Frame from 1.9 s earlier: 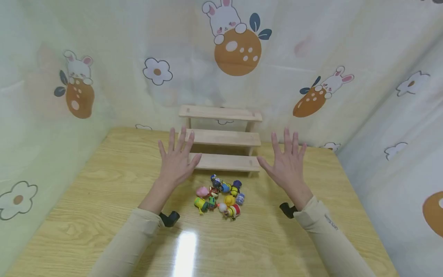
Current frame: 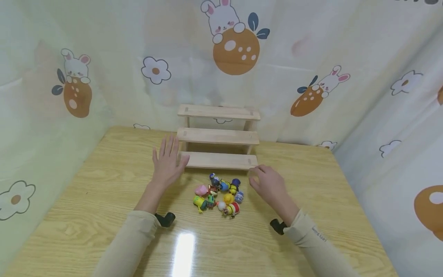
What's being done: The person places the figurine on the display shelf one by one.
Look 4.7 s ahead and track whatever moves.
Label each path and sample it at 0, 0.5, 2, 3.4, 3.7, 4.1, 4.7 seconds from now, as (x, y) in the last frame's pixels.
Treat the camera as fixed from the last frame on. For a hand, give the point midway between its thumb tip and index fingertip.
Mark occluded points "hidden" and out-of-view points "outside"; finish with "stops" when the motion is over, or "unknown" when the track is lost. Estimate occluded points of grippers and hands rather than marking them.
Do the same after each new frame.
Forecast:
crowned minion figurine with red cape: (233, 209) (233, 209) (233, 206) (236, 201) (238, 197) (238, 191) (232, 164)
left hand: (191, 146) (191, 153) (192, 158) (192, 158) unknown
right hand: (255, 172) (237, 199) (238, 204) (240, 199) (240, 197) (239, 191) (235, 163)

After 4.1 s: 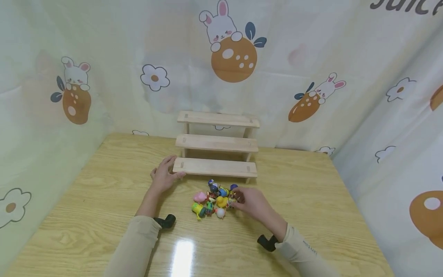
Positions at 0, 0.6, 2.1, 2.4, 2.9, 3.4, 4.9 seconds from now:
crowned minion figurine with red cape: (237, 197) (230, 169) (198, 114) stops
right hand: (238, 197) (234, 168) (204, 112) (204, 111) (202, 112) (202, 112) (247, 179)

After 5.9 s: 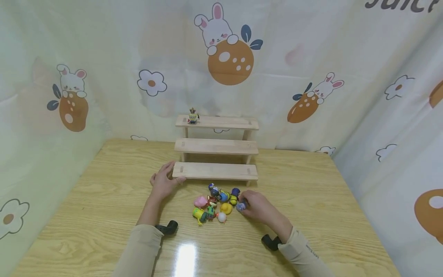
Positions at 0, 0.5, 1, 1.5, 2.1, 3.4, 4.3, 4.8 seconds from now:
small light blue figurine: (241, 206) (242, 203) (243, 200) (242, 198) (241, 193) (220, 136) (208, 119) (206, 119)
right hand: (247, 204) (246, 201) (245, 199) (246, 197) (244, 192) (225, 135) (215, 118) (212, 118)

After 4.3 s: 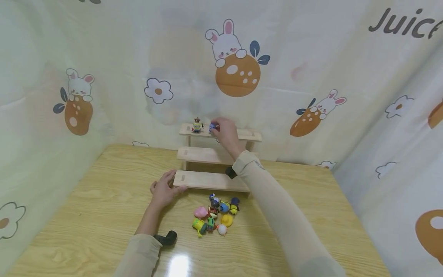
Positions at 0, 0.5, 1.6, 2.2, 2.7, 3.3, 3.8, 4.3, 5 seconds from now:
right hand: (219, 127) (216, 126) (219, 127) (233, 144) (240, 185) (241, 204) stops

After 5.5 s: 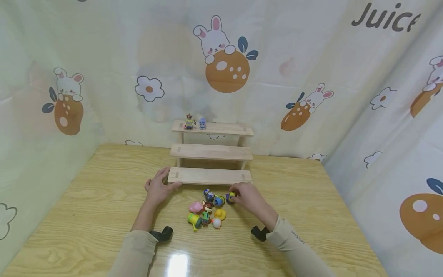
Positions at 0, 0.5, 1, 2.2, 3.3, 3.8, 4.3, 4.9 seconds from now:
minion figurine with dark blue cape: (230, 197) (230, 192) (228, 157) (216, 123) stops
right hand: (237, 194) (236, 187) (235, 153) (224, 120) (224, 121) (226, 121) (227, 159) (224, 199)

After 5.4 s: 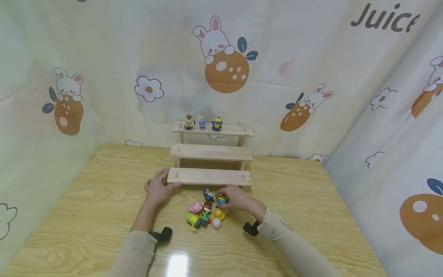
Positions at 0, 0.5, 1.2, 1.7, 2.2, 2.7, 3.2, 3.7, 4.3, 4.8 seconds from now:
minion figurine in blue overalls: (221, 201) (226, 202) (225, 200) (227, 201) (230, 200) (232, 202) (232, 204) (233, 197) (235, 154) (235, 128)
right hand: (225, 198) (229, 202) (233, 200) (238, 203) (237, 199) (235, 200) (236, 202) (237, 194) (241, 151) (241, 127)

